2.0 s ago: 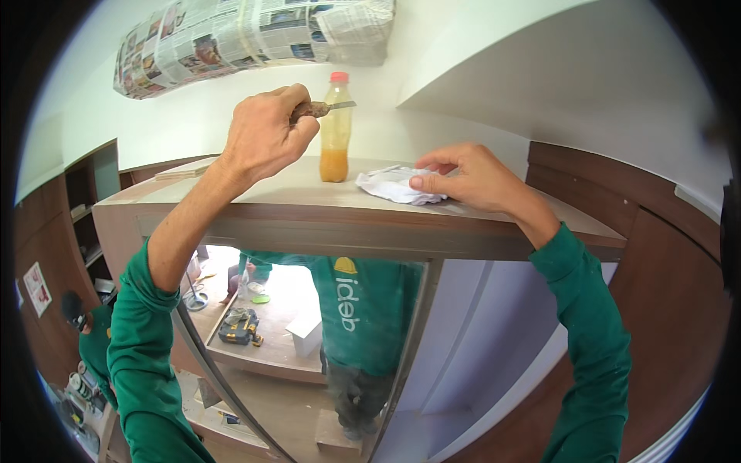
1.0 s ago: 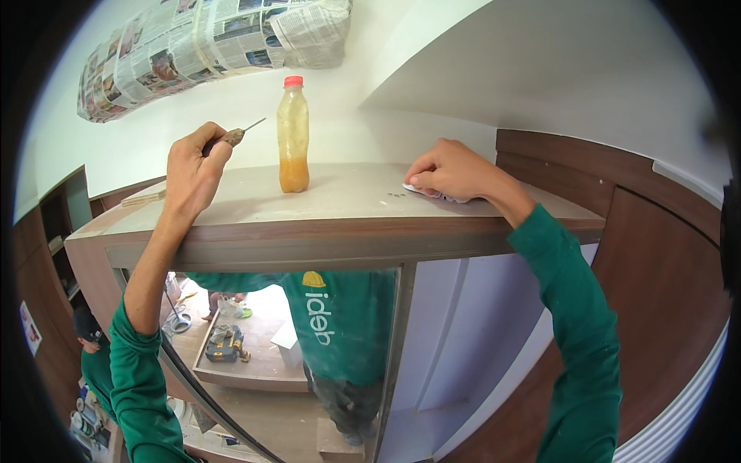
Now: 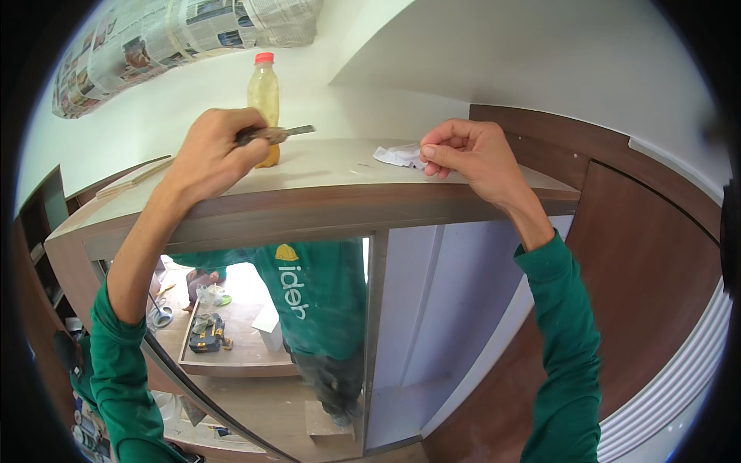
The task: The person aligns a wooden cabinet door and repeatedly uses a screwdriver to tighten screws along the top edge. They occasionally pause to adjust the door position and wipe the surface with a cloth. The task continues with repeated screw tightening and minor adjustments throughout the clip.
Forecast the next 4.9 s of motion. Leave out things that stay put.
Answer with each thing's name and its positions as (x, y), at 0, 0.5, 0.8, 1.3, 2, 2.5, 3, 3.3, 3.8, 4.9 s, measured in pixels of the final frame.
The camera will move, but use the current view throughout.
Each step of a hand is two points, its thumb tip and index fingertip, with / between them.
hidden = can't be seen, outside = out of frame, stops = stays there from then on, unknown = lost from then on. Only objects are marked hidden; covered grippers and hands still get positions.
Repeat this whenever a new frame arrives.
wooden-handled flat-blade tool: (270, 135) (323, 151) (325, 160) (317, 161) stops
tiny brown screw cap: (421, 155) (469, 199) (474, 216) (466, 254) (462, 263) (459, 269) (432, 287) (423, 293) (423, 294) (380, 334)
left hand: (259, 141)/(257, 136) (316, 153)/(306, 149) (323, 142)/(322, 128) (455, 258)/(471, 245) (447, 266)/(460, 257) (454, 262)/(456, 265) (418, 283)/(431, 284) (409, 290)/(422, 293) (411, 288)/(422, 299) (371, 341)/(377, 326)
right hand: (424, 148)/(422, 150) (474, 201)/(469, 189) (478, 219)/(474, 206) (469, 257)/(484, 228) (470, 266)/(470, 233) (458, 274)/(458, 256) (436, 290)/(433, 272) (426, 297)/(423, 280) (428, 299)/(422, 283) (385, 328)/(375, 333)

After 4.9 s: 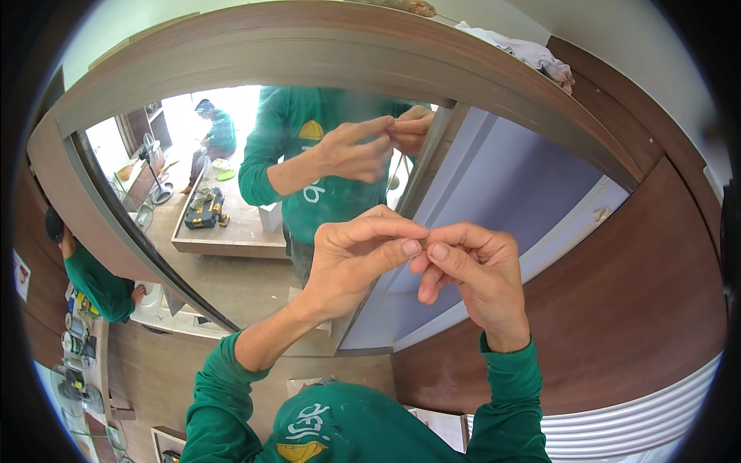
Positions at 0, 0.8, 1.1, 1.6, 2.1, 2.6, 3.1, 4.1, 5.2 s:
tiny brown screw cap: (425, 244) (413, 252) (400, 263) (416, 274) hidden hidden hidden hidden hidden
left hand: (411, 250)/(424, 232) (401, 258)/(411, 242) (391, 272)/(398, 255) (407, 274)/(412, 270) (673, 171)/(672, 174) (634, 131)/(633, 129) (633, 122)/(631, 121) (636, 121)/(632, 118) (632, 143)/(631, 136)
right hand: (435, 238)/(418, 240) (424, 248)/(408, 250) (408, 259)/(399, 262) (421, 275)/(419, 275) (684, 278)/(688, 277) (670, 294)/(676, 288) stops

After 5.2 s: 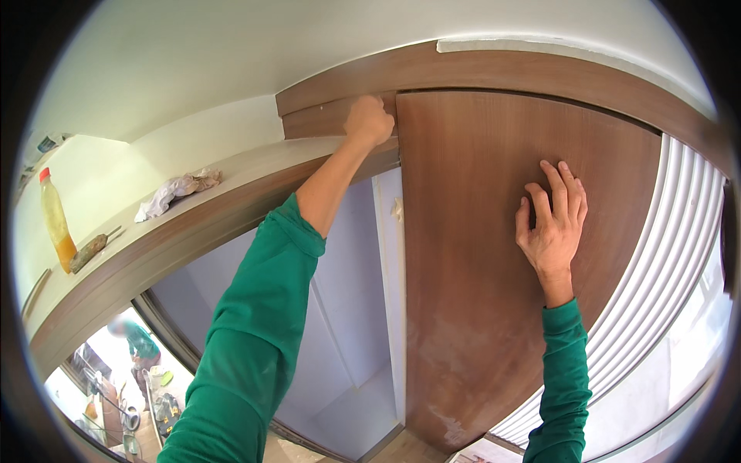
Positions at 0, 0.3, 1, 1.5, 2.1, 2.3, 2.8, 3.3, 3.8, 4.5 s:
wooden-handled flat-blade tool: (93, 249) (93, 249) (93, 249) (93, 249) (93, 249) (93, 249) (93, 249) (93, 249) (99, 245) (191, 152)
left hand: (382, 118)/(380, 112) (390, 118)/(388, 105) (376, 95)/(376, 98) (381, 93)/(378, 96) (251, 102)/(253, 106) (124, 168)/(135, 167) (121, 236)/(130, 227) (119, 236)/(124, 222) (108, 240)/(106, 239) (208, 170)/(214, 145)

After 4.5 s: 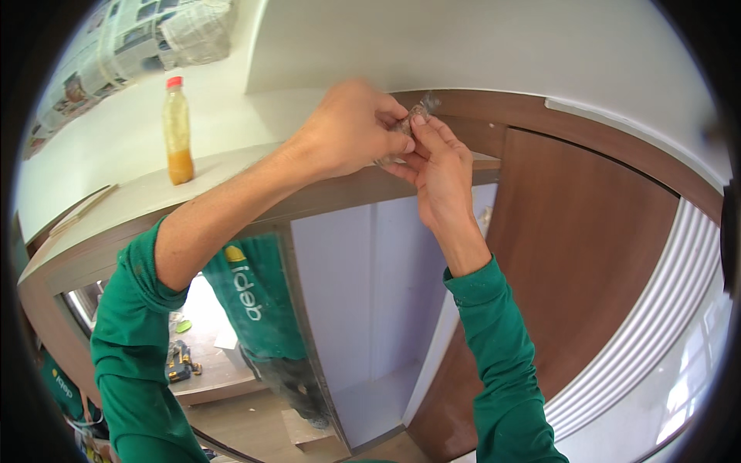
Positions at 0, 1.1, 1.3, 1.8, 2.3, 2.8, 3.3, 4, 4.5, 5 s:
wooden-handled flat-blade tool: (406, 127) (506, 132) (507, 125) stops
left hand: (403, 144)/(400, 127) (418, 184)/(405, 174) (422, 192)/(409, 182) (432, 193)/(420, 182) (434, 192)/(424, 180) (436, 193)/(426, 180) (440, 193)/(430, 178) (448, 195)/(440, 177) stops
right hand: (421, 113)/(405, 116) (509, 132)/(507, 129) (509, 123)/(510, 121) (505, 115)/(510, 115) (505, 115)/(509, 114) (506, 114)/(509, 112) (507, 119)/(508, 116) (513, 123)/(510, 120) (506, 121)/(513, 120) (508, 128)/(509, 122)

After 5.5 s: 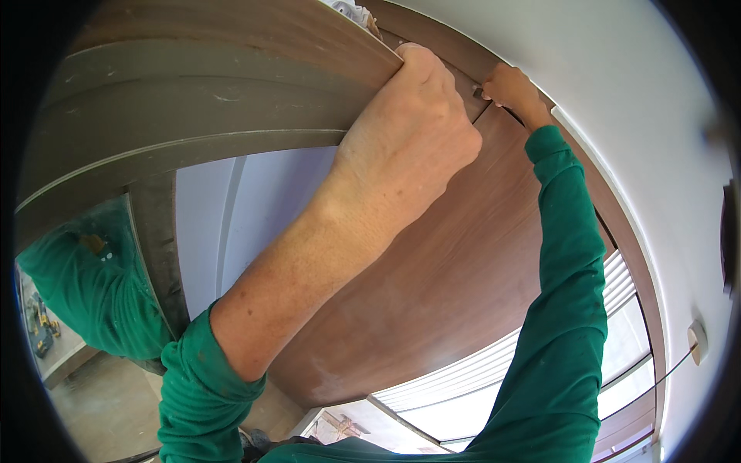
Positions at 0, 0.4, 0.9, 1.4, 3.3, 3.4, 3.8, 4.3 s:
wooden-handled flat-blade tool: (480, 93) (479, 88) (481, 93) (480, 93) hidden hidden (526, 207) (500, 90)
left hand: (477, 177)/(485, 146) (480, 180)/(490, 147) (486, 184)/(500, 151) (489, 193)/(507, 159) (431, 154)/(433, 131) (432, 154)/(431, 126) (516, 201)/(489, 157) (501, 99)/(489, 91)

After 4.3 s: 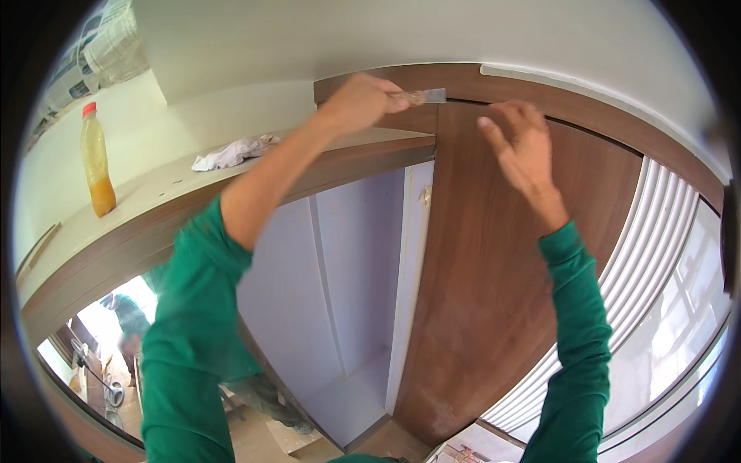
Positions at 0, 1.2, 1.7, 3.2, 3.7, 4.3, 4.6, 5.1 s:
wooden-handled flat-blade tool: (405, 98) (392, 100) (392, 98) (392, 110) (394, 113) (393, 111) (397, 101) (426, 109)
left hand: (404, 107)/(404, 104) (390, 101)/(386, 102) (387, 98)/(390, 98) (400, 106)/(402, 107) (400, 108)/(401, 116) (400, 109)/(400, 113) (396, 102)/(397, 102) (435, 105)/(428, 101)
right hand: (491, 117)/(495, 110) (546, 130)/(543, 107) (547, 130)/(544, 110) (546, 128)/(544, 105) (547, 128)/(544, 105) (548, 130)/(544, 109) (546, 129)/(542, 108) (519, 137)/(526, 113)

